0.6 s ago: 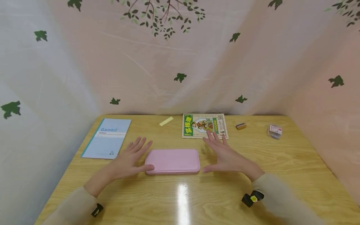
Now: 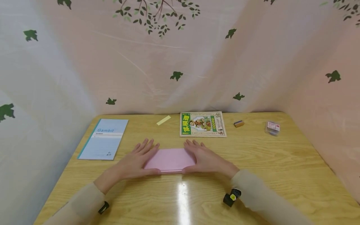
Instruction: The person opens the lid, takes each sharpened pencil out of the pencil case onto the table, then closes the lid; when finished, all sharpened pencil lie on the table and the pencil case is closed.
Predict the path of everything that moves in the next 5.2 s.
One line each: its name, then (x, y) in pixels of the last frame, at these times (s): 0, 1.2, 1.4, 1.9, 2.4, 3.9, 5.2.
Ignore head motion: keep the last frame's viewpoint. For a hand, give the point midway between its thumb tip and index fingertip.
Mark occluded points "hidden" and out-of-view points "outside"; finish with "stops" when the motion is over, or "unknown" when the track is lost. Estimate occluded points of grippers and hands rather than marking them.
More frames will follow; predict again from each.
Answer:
left hand: (160, 157) (162, 160) (161, 160) (158, 160) (158, 160) (157, 158) (153, 152)
right hand: (184, 156) (179, 159) (179, 159) (179, 159) (180, 160) (180, 154) (191, 135)

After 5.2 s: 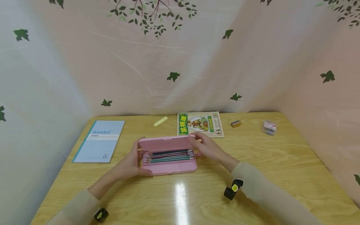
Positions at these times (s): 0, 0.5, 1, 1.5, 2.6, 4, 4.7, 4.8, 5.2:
right hand: (189, 136) (194, 135) (193, 142) (193, 149) (193, 152) (183, 152) (180, 155) stops

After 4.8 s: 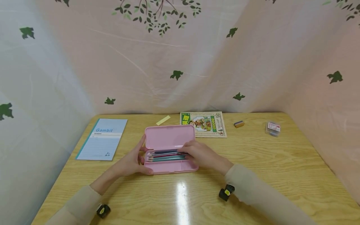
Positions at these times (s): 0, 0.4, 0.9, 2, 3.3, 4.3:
teal pencil: hidden hidden hidden (167, 154) (217, 142) (233, 144)
right hand: (182, 154) (182, 156) (181, 155) (182, 155) (226, 144) (241, 144)

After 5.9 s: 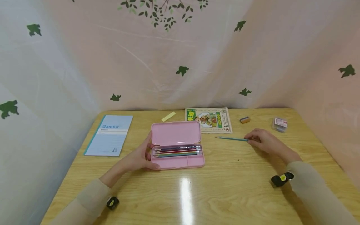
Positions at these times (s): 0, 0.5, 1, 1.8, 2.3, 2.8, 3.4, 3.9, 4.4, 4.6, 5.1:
right hand: (247, 140) (247, 141) (240, 134) (201, 142) (188, 147) (185, 150) stops

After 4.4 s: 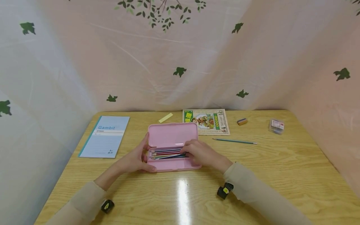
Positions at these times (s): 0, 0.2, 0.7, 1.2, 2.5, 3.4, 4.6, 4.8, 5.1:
dark navy pencil: hidden hidden (170, 153) (187, 147) (238, 144) stops
right hand: (184, 155) (183, 154) (184, 154) (194, 147) (244, 144) (243, 144) (243, 144) (238, 141) (224, 141)

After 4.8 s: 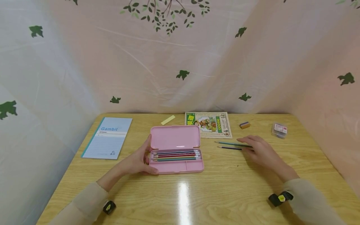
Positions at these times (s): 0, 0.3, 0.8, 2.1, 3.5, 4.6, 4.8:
right hand: (240, 144) (226, 144) (197, 150) (181, 154) stops

